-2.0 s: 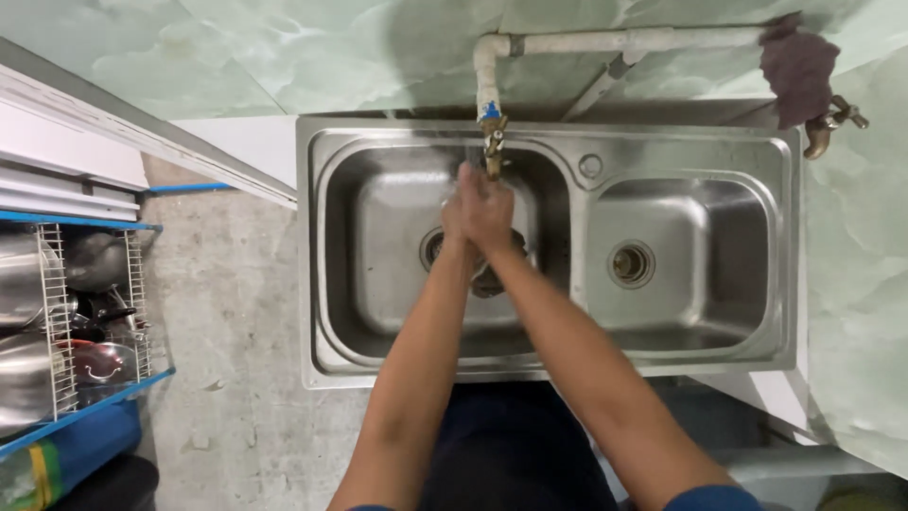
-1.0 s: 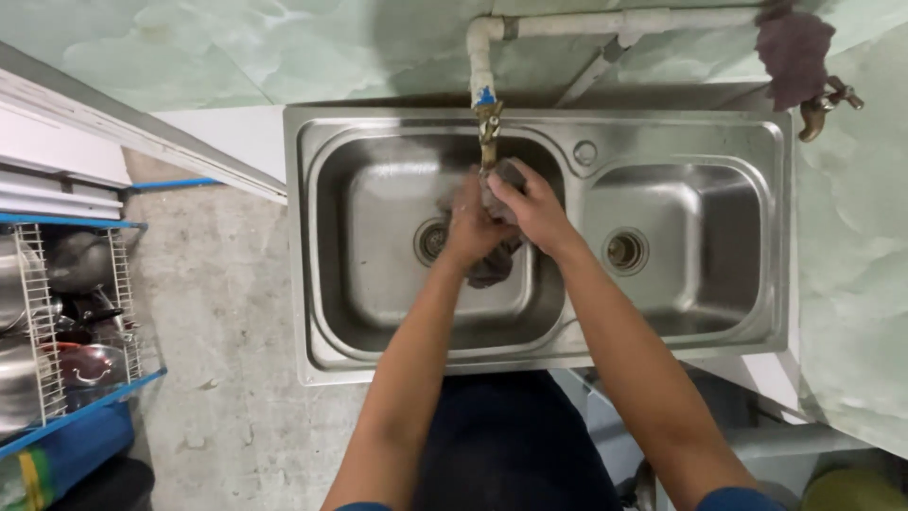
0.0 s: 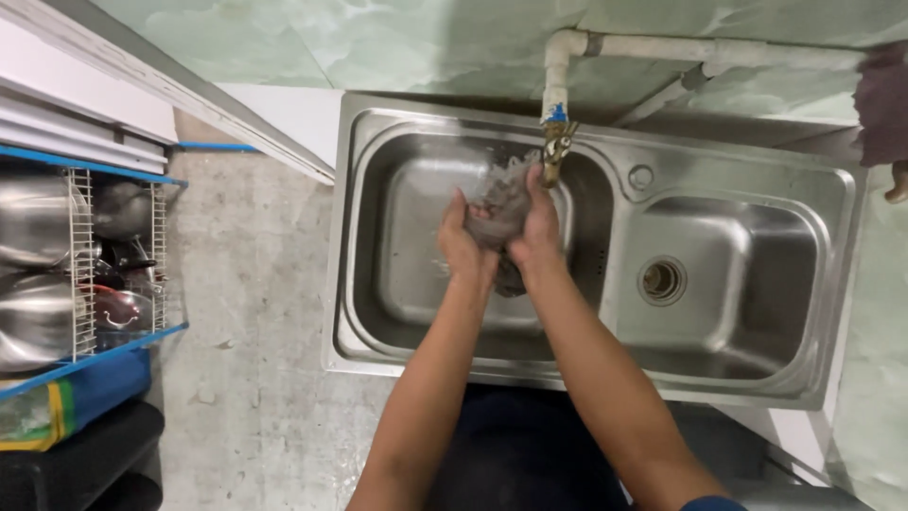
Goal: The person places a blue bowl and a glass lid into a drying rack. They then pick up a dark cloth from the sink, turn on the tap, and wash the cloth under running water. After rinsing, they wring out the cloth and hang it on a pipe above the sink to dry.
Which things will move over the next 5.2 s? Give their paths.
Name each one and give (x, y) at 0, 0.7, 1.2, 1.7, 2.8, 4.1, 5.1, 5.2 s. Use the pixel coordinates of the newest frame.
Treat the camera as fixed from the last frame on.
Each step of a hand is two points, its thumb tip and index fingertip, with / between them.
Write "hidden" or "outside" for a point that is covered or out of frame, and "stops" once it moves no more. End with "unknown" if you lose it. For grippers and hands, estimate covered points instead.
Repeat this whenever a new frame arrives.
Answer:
light grey-brown cloth: (499, 207) (536, 239) (546, 218) (518, 201) (549, 306) (550, 63) stops
dark grey-brown cloth: (509, 278) (509, 278) (509, 278) (509, 278) (509, 278) (507, 256) (476, 199) (488, 198)
left hand: (459, 194)/(467, 203) (552, 202)/(563, 206) (542, 160)/(535, 140) (491, 183)/(495, 174) (572, 250)/(568, 265) (492, 239)/(460, 226) (407, 157)/(439, 150) (453, 170)/(472, 167)
right hand: (535, 170)/(516, 180) (498, 277)/(505, 266) (575, 187)/(573, 175) (546, 159)/(533, 161) (521, 334)/(537, 313) (535, 162)/(525, 176) (522, 224)/(529, 215) (499, 209)/(500, 204)

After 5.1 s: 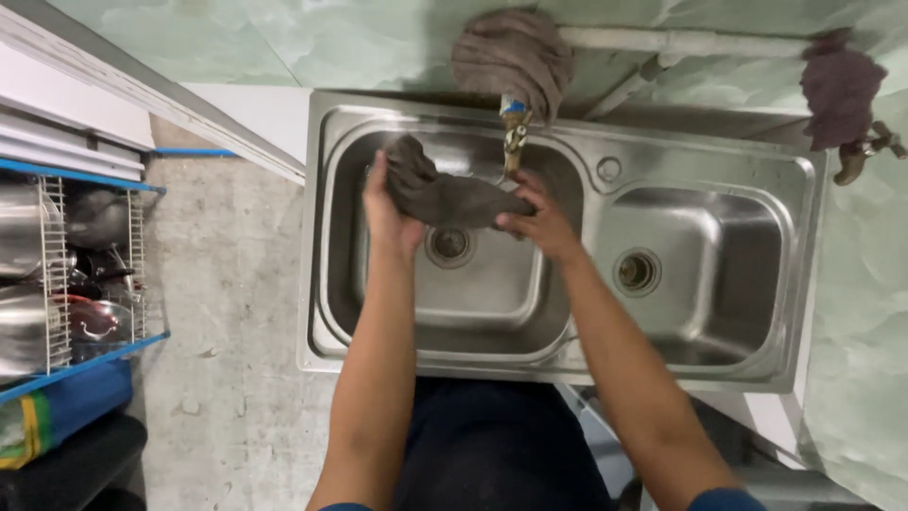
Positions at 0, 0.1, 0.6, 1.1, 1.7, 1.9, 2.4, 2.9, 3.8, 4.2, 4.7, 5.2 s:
dark grey-brown cloth: (451, 196) (464, 195) (506, 212) (488, 186) (497, 214) (504, 213) (493, 218) (488, 199) (481, 205) (520, 230) (522, 204) (482, 203)
left hand: (380, 155)/(412, 147) (429, 168)/(448, 165) (496, 166)/(513, 173) (481, 178)/(489, 166) (493, 178)/(489, 185) (503, 208)/(490, 208) (420, 217)/(427, 202) (471, 166)/(488, 174) (451, 176)/(468, 180) (515, 171)/(514, 190) (546, 208)/(517, 146) (435, 192)/(440, 183)
right hand: (497, 220)/(504, 211) (472, 205)/(474, 200) (521, 174)/(529, 158) (475, 188)/(475, 186) (503, 226)/(499, 213) (519, 219)/(517, 207) (548, 231)/(558, 174) (468, 198)/(473, 200) (492, 182)/(490, 177) (528, 152)/(553, 134) (537, 172)/(540, 175) (532, 186)/(556, 143)

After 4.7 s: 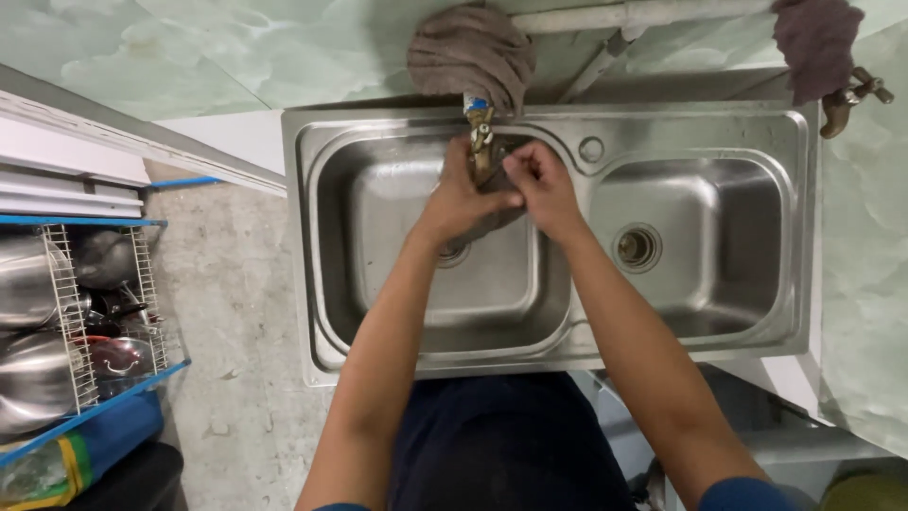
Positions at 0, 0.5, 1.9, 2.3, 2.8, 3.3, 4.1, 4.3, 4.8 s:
dark grey-brown cloth: (495, 199) (457, 203) (473, 212) (472, 209) (457, 206) (535, 177) (461, 190) (432, 215) (351, 261)
left hand: (519, 200)/(483, 141) (409, 197)/(416, 187) (473, 188)/(470, 167) (472, 175)/(465, 172) (445, 188)/(440, 188) (509, 214)/(501, 190) (447, 214)/(454, 212) (391, 209)/(400, 216) (385, 227)/(397, 223)
right hand: (509, 164)/(512, 166) (503, 179)/(523, 132) (465, 181)/(476, 168) (487, 229)/(497, 217) (483, 208)/(485, 189) (547, 185)/(579, 154) (483, 162)/(451, 168) (468, 163)/(443, 183) (332, 340)/(360, 324)

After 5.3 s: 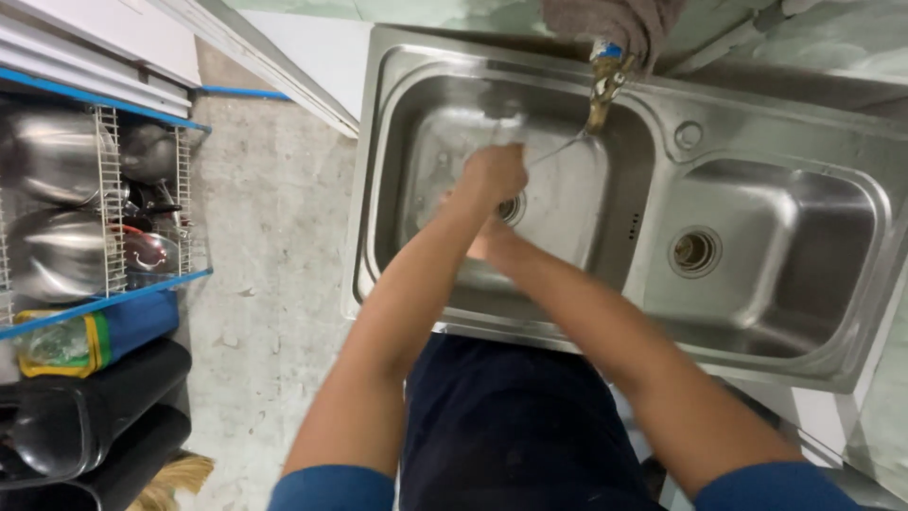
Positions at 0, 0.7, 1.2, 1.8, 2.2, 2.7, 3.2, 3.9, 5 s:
dark grey-brown cloth: (496, 187) (581, 172) (533, 178) (562, 282) (569, 243) (577, 193) (520, 161) (535, 252) (600, 263)
left hand: (517, 163)/(512, 161) (596, 140)/(576, 133) (500, 155)/(495, 153) (608, 269)/(615, 273) (621, 217)/(609, 231) (602, 163)/(591, 156) (454, 124)/(468, 135) (596, 228)/(605, 238) (598, 108)/(598, 121)
right hand: (440, 237)/(441, 225) (605, 142)/(564, 160) (566, 125)/(546, 121) (521, 313)/(539, 313) (533, 312)/(526, 290) (615, 161)/(600, 148) (548, 124)/(540, 121) (508, 287)/(516, 283) (643, 216)/(626, 228)

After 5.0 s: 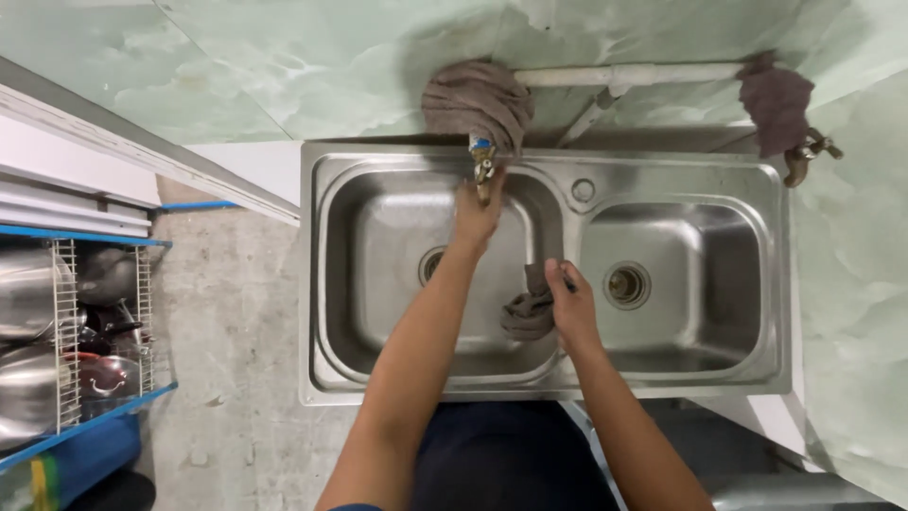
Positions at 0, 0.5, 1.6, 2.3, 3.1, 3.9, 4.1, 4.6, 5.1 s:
light grey-brown cloth: (477, 102) (477, 102) (477, 102) (488, 109) (364, 109) (575, 462) (570, 465) outside outside
dark grey-brown cloth: (529, 309) (541, 306) (567, 335) (574, 322) (611, 344) outside outside outside outside
left hand: (502, 178)/(505, 188) (508, 187)/(488, 161) (487, 166)/(442, 166) (481, 181)/(507, 135) (325, 113)/(242, 64) (546, 457)/(533, 424) (526, 411)/(511, 397) (518, 489)/(523, 478) outside
right hand: (553, 261)/(545, 275) (535, 265)/(540, 256) (570, 290)/(568, 294) (574, 282)/(572, 284) (622, 297)/(616, 299) (561, 492)/(563, 467) outside outside outside

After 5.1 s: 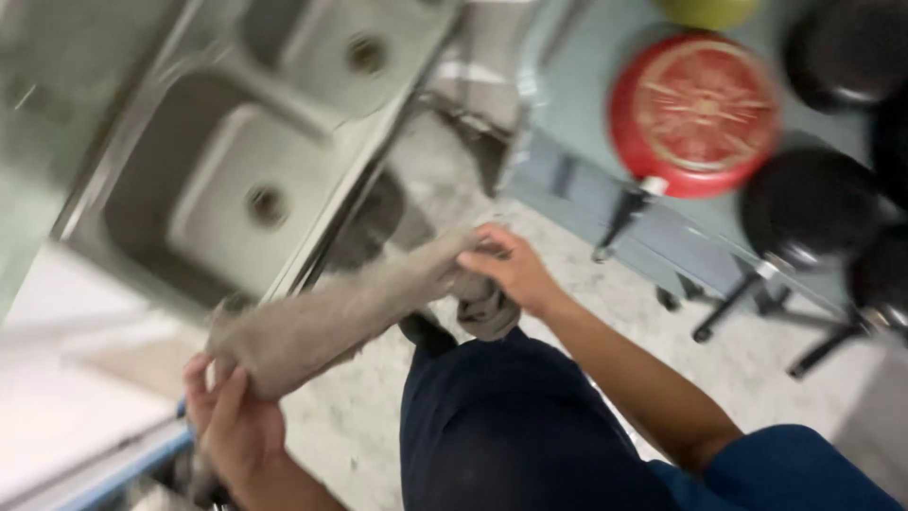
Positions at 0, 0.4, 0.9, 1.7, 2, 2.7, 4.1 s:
light grey-brown cloth: (348, 312) (281, 437) outside (246, 494) (317, 431) (380, 330) outside
dark grey-brown cloth: (485, 307) (401, 376) outside (353, 443) (418, 395) (491, 390) outside
left hand: (238, 381)/(209, 373) (270, 467)/(248, 468) outside outside (227, 465)/(233, 449) (238, 330)/(241, 322) (555, 403)/(557, 398)
right hand: (463, 261)/(461, 249) (373, 372)/(361, 303) outside (334, 404)/(325, 396) (409, 352)/(401, 342) (509, 345)/(502, 346) outside

